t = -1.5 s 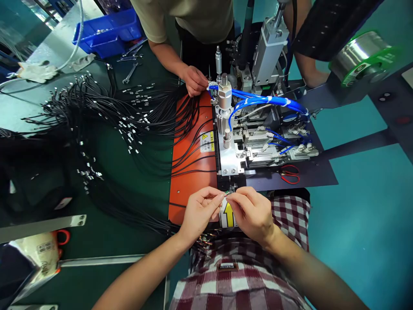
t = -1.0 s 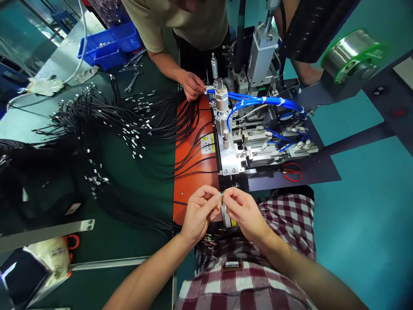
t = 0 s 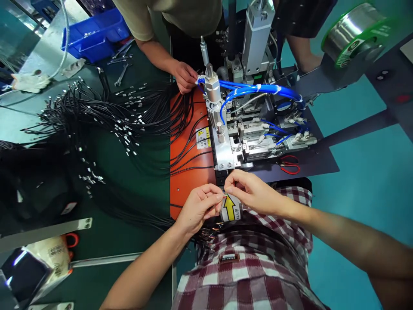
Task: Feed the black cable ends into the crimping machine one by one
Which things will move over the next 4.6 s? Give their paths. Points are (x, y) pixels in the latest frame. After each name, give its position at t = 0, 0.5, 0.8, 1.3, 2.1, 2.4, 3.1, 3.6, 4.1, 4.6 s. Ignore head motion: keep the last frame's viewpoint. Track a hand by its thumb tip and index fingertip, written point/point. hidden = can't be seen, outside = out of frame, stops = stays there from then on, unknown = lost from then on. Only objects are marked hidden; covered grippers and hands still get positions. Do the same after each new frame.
black cable: (176, 206) (178, 206) (178, 206) (178, 207) (179, 207) (181, 202) (184, 188) stops
left hand: (224, 194)/(222, 197) (224, 192)/(222, 194) (224, 192)/(222, 195) (224, 191)/(222, 195) (225, 194)/(223, 197) (231, 200)/(231, 200) (230, 186)/(234, 185) (225, 187)/(232, 180) stops
right hand: (229, 188)/(229, 193) (228, 196)/(228, 201) (230, 194)/(230, 195) (227, 192)/(229, 197) (228, 193)/(229, 197) (232, 194)/(235, 201) (239, 182)/(242, 187) (237, 178)/(239, 182) stops

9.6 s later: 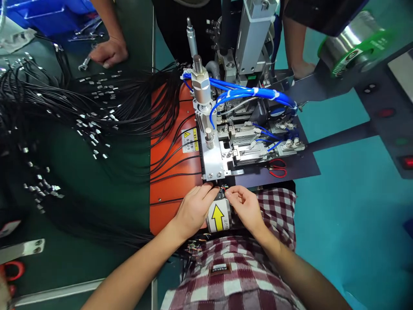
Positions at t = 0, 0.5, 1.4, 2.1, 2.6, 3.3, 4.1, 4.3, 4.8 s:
black cable: (164, 201) (164, 202) (164, 203) (161, 197) (162, 194) (164, 197) (165, 179) (163, 173) (163, 173)
left hand: (212, 198)/(219, 189) (213, 198)/(218, 189) (214, 199)/(220, 188) (190, 209)/(191, 189) (190, 212)/(192, 193) (213, 202)/(219, 189) (194, 195)/(199, 177) (187, 190)/(195, 178) (174, 247)/(179, 237)
right hand: (227, 191)/(227, 194) (226, 187)/(228, 194) (225, 182)/(227, 191) (224, 183)/(227, 191) (225, 182)/(227, 192) (225, 183)/(228, 192) (257, 192)/(250, 194) (263, 200)/(257, 201) (247, 218)/(245, 223)

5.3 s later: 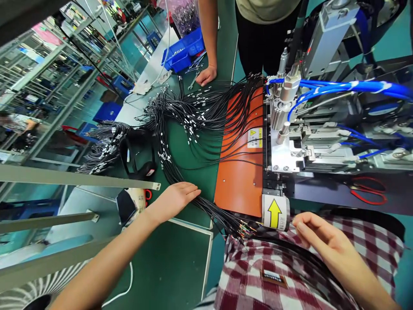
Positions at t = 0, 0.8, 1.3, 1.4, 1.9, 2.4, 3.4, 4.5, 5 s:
black cable: (194, 197) (225, 195) (233, 191) stops
left hand: (193, 196)/(201, 194) (244, 205)/(245, 204) (279, 208)/(283, 206) (280, 207)/(283, 207) (286, 204)/(284, 209) (283, 202)/(282, 206) (288, 198)/(282, 202) (283, 196)/(276, 198) (284, 196)/(276, 197)
right hand: (297, 223)/(295, 230) (259, 207)/(260, 197) (287, 208)/(284, 202) (291, 206)/(287, 203) (300, 200)/(297, 204) (293, 200)/(293, 206) (285, 203)/(285, 209) (282, 196)/(284, 201) (283, 196)/(284, 200)

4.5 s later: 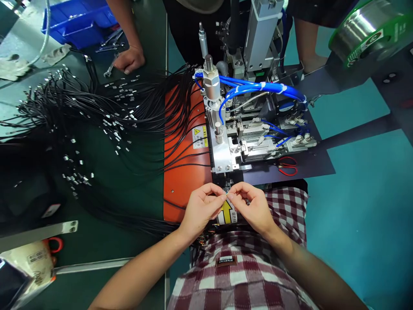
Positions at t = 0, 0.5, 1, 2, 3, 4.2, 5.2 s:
black cable: (174, 204) (174, 205) (174, 204) (175, 204) (176, 194) stops
left hand: (228, 194)/(223, 197) (228, 194)/(223, 196) (227, 195)/(223, 197) (231, 196)/(227, 199) (221, 188)/(228, 182) stops
right hand: (227, 194)/(230, 198) (228, 194)/(229, 197) (227, 195)/(230, 199) (232, 199)/(234, 204) (234, 179)/(235, 184) (236, 178)/(235, 180) (234, 178)/(231, 179)

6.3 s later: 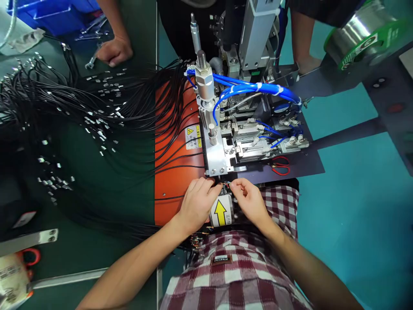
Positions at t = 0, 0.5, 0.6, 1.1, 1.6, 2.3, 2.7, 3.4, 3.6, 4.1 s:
black cable: (167, 198) (167, 199) (167, 199) (168, 196) (170, 197) (167, 186) (165, 173) (167, 169) stops
black cable: hidden hidden hidden hidden hidden hidden hidden (154, 222) (169, 225) (164, 218)
left hand: (216, 193)/(220, 185) (215, 195)/(220, 185) (215, 195)/(220, 185) (213, 195)/(220, 186) (215, 194)/(222, 184) (197, 205)/(197, 185) (193, 187)/(196, 170) (156, 223)/(163, 221) (169, 225)/(182, 217) (204, 217)/(209, 213)
right hand: (231, 184)/(230, 188) (229, 184)/(231, 188) (230, 182)/(230, 187) (227, 179)/(229, 185) (227, 178)/(229, 185) (228, 178)/(229, 184) (255, 184)/(251, 188) (255, 190)/(252, 194) (250, 195)/(248, 200) (225, 206)/(225, 210)

